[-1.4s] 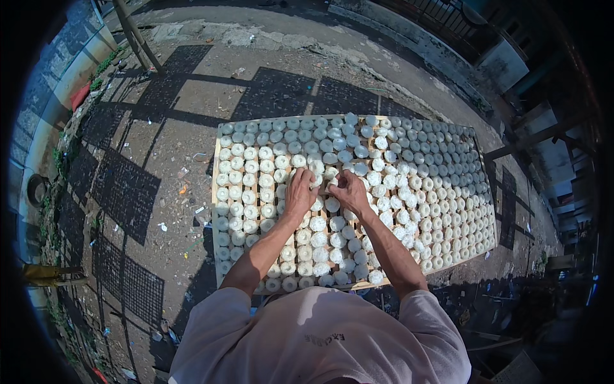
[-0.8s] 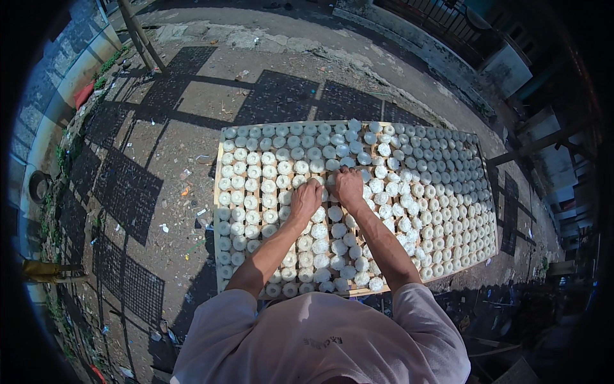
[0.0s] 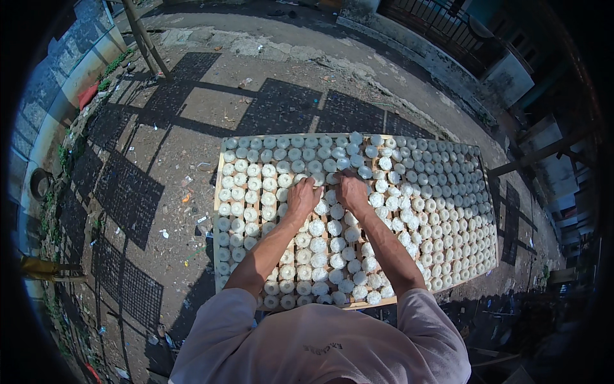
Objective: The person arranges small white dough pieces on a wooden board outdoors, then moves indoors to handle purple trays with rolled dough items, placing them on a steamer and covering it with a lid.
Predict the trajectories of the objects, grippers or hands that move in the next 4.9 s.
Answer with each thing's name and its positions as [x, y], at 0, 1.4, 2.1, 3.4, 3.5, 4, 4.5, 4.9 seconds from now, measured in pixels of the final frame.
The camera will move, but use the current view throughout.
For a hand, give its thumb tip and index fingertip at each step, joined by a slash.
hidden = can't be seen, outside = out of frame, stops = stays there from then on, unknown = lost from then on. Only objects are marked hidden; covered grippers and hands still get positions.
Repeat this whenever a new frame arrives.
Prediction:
round white dough piece: hidden hidden hidden hidden hidden [328, 136] [314, 144] [316, 140]
left hand: [321, 189]/[312, 184] [321, 178]/[321, 174] [309, 171]/[314, 165] [316, 180]/[319, 173] [313, 180]/[317, 172] [285, 175]/[284, 165] [282, 190]/[268, 174] [282, 189]/[268, 173]
right hand: [338, 188]/[338, 181] [334, 170]/[338, 165] [333, 159]/[336, 157] [329, 149]/[329, 140] [322, 148]/[327, 136] [327, 141]/[329, 130] [312, 151]/[317, 139] [319, 145]/[320, 135]

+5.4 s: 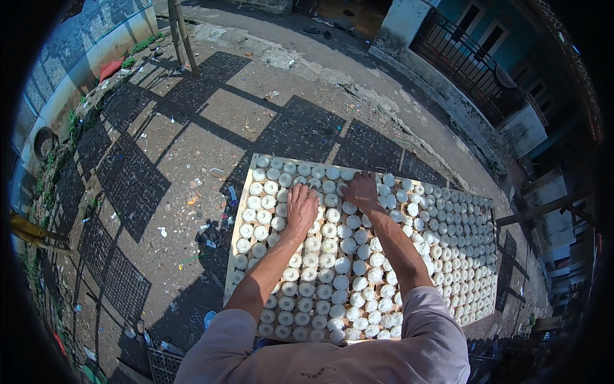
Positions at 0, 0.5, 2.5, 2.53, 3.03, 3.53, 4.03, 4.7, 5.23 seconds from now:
left hand: [318, 200]/[313, 190] [327, 184]/[331, 176] [314, 218]/[310, 208] [314, 218]/[310, 208] [306, 219]/[309, 214] [309, 230]/[305, 221] [309, 240]/[304, 234] [313, 245]/[307, 235] [301, 250]/[304, 244]
right hand: [346, 189]/[351, 186] [346, 187]/[349, 180] [322, 219]/[338, 214] [324, 217]/[338, 213] [335, 215]/[338, 211] [328, 229]/[335, 223] [336, 238]/[336, 233] [330, 247]/[335, 240] [335, 254]/[335, 247]

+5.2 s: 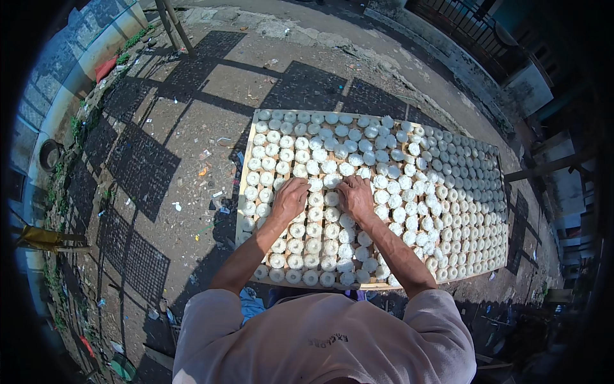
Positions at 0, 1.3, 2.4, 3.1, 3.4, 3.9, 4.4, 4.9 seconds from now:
round white dough piece: hidden hidden hidden hidden hidden hidden [312, 239] [313, 225]
left hand: [307, 193]/[310, 187] [309, 218]/[311, 214] [315, 190]/[311, 180] [311, 228]/[309, 214] [317, 233]/[311, 219] [310, 221]/[311, 212] [307, 227]/[304, 222] [315, 238]/[309, 231]
right hand: [341, 196]/[340, 189] [343, 205]/[340, 197] [331, 217]/[335, 205] [332, 221]/[333, 212] [326, 234]/[334, 220] [333, 226]/[334, 215] [332, 225]/[338, 217] [324, 243]/[328, 229]

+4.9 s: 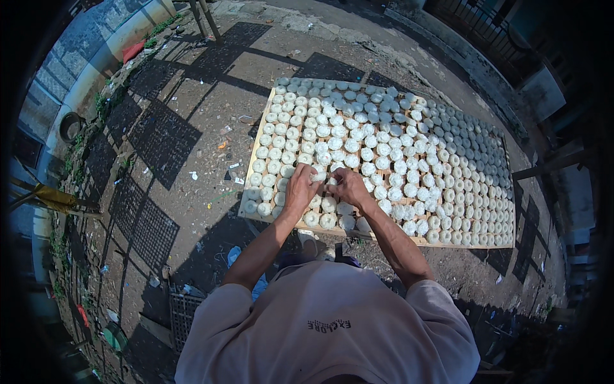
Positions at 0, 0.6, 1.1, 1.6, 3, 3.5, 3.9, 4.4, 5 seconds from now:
left hand: [320, 186]/[314, 178] [317, 212]/[311, 198] [310, 196]/[311, 192] [312, 223]/[311, 211] [283, 226]/[286, 210] [287, 212]/[287, 204] [281, 210]/[281, 204] [288, 203]/[282, 197] [287, 204]/[286, 193]
right hand: [328, 192]/[333, 180] [324, 215]/[331, 198] [329, 211]/[328, 195] [327, 230]/[329, 211] [297, 229]/[301, 213] [308, 217]/[314, 210] [307, 222]/[309, 212] [303, 208]/[311, 201] [307, 208]/[312, 198]

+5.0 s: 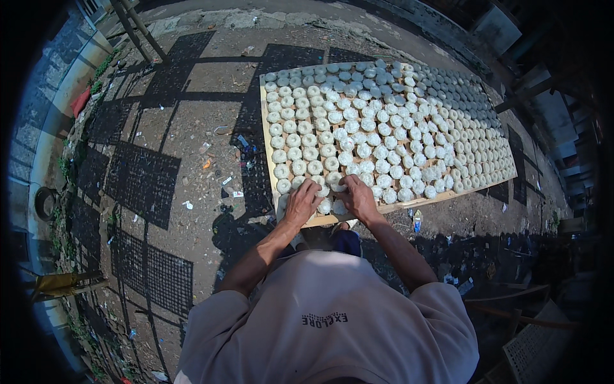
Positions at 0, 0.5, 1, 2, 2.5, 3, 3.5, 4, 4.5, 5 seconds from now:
round white dough piece: hidden hidden hidden hidden hidden hidden hidden [325, 140] [326, 151] [323, 154]
left hand: [322, 199]/[318, 189] [315, 203]/[316, 200] [314, 187]/[319, 176] [305, 159]/[308, 156] [310, 161]/[312, 158] [305, 158]/[314, 149] [304, 163]/[307, 157] [311, 150]/[309, 136] [315, 151]/[309, 139] [312, 153]/[305, 146]
right hand: [342, 196]/[344, 185] [345, 206]/[342, 197] [328, 183]/[338, 173] [343, 189]/[343, 176] [330, 172]/[335, 160] [333, 173]/[331, 158] [331, 173]/[336, 164] [324, 155]/[332, 147] [330, 160]/[329, 152] [317, 141]/[324, 136]

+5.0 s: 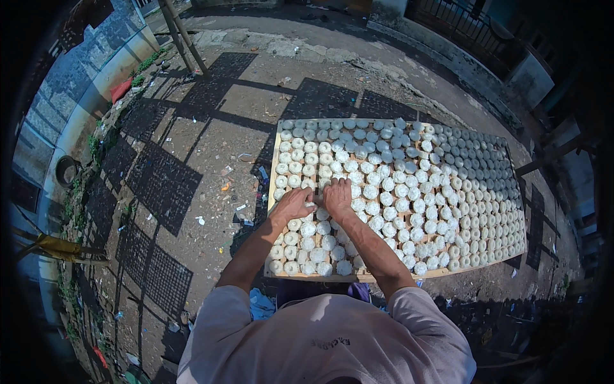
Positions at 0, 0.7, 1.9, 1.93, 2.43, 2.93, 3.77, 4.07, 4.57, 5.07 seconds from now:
left hand: [313, 209]/[307, 201] [309, 193]/[309, 184] [308, 181]/[315, 171] [308, 181]/[314, 171] [316, 182]/[312, 176] [317, 169]/[316, 156] [312, 159]/[311, 149] [312, 159]/[314, 152] [311, 146]/[319, 140] [312, 148]/[313, 142]
right hand: [322, 197]/[330, 192] [330, 209]/[335, 197] [328, 188]/[332, 178] [327, 185]/[332, 175] [330, 174]/[331, 168] [328, 165]/[339, 158] [328, 161]/[333, 151] [329, 158]/[332, 149] [326, 144]/[332, 138] [330, 145]/[329, 140]

